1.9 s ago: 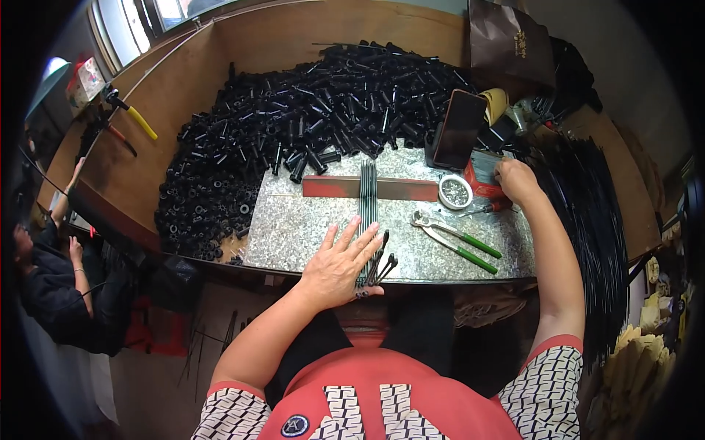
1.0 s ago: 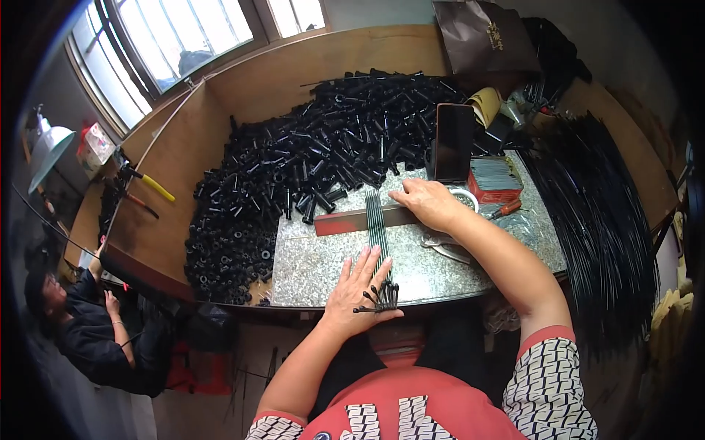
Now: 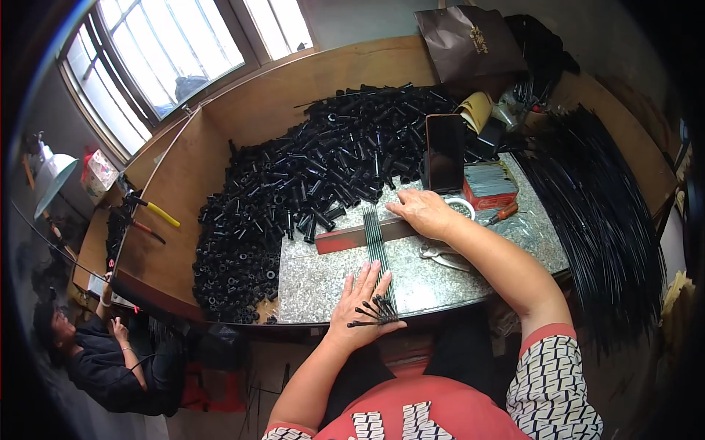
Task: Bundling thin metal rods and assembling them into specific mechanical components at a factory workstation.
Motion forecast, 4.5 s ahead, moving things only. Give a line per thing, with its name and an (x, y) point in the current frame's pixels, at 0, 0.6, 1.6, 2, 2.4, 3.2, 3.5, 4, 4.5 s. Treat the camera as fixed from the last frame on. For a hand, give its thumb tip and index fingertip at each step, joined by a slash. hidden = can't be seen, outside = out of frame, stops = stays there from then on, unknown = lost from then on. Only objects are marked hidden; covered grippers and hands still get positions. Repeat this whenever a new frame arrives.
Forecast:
short thin silver wire: hidden hidden hidden hidden hidden hidden hidden (454, 165) (391, 208)
right hand: (402, 212)/(392, 207) (402, 212)/(393, 208) (397, 211)/(390, 207) (398, 208)/(396, 207) (397, 211)/(395, 209) (412, 196)/(412, 194) (500, 175)/(498, 176) (480, 177)/(474, 171) (408, 209)/(405, 208)

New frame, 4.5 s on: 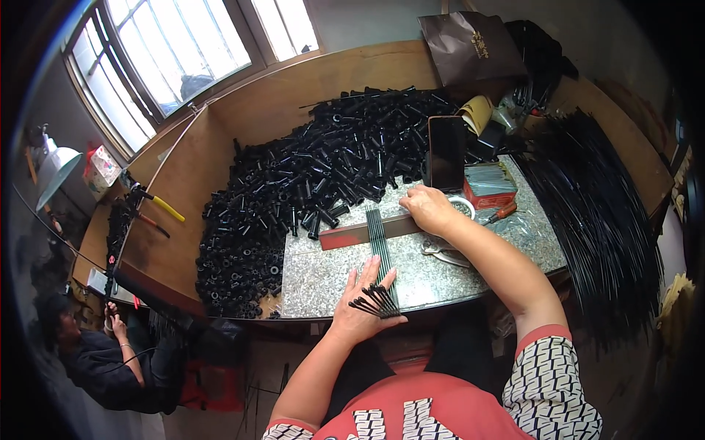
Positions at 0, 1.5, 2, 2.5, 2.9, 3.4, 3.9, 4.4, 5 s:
bundle of thin black metal rods: (379, 255) (379, 255) (379, 255) (377, 255) (378, 255) (378, 255) (383, 252) (383, 256) (353, 264)
short thin silver wire: (394, 206) (390, 206) (385, 204) (384, 205) (382, 204) (380, 206) (376, 209) hidden hidden
left hand: (403, 321)/(392, 270) (401, 321)/(392, 270) (402, 321)/(392, 270) (402, 322)/(392, 271) (402, 321)/(392, 270) (402, 322)/(392, 270) (407, 320)/(396, 269) (408, 318)/(396, 268) (408, 319)/(401, 257)
right hand: (411, 207)/(408, 206) (405, 206)/(401, 204) (400, 204)/(397, 203) (400, 206)/(395, 204) (398, 204)/(395, 203) (397, 206)/(394, 204) (416, 192)/(399, 182) (498, 183)/(500, 180) (473, 177)/(471, 174)

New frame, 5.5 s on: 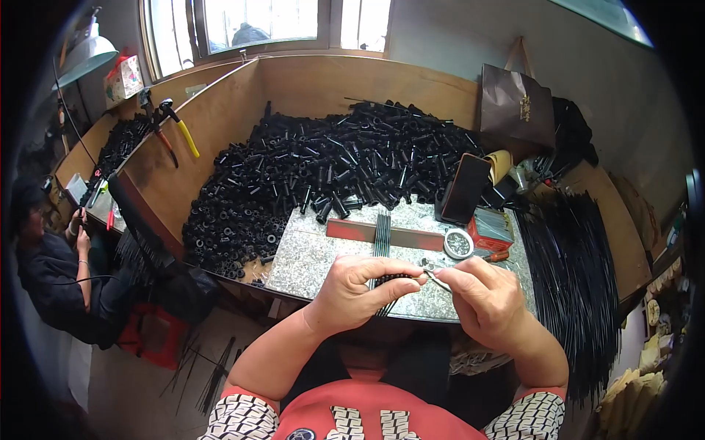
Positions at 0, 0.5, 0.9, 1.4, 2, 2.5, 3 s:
bundle of thin black metal rods: (381, 255) (379, 254) (378, 254) (379, 254) (374, 257) (378, 269) (446, 270)
short thin silver wire: (435, 273) (432, 272) (444, 278) (435, 282) (426, 283) (422, 284) hidden
left hand: (414, 286)/(419, 272) (413, 286)/(418, 273) (419, 293)/(427, 277) (417, 308)/(422, 282) (417, 324)/(424, 286) (388, 338)/(405, 287) (452, 303)/(437, 287)
right hand: (458, 283)/(443, 271) (457, 283)/(439, 272) (470, 285)/(457, 275) (465, 294)/(446, 280) (444, 298)/(428, 281) (429, 293)/(426, 283) (561, 164)/(549, 136)

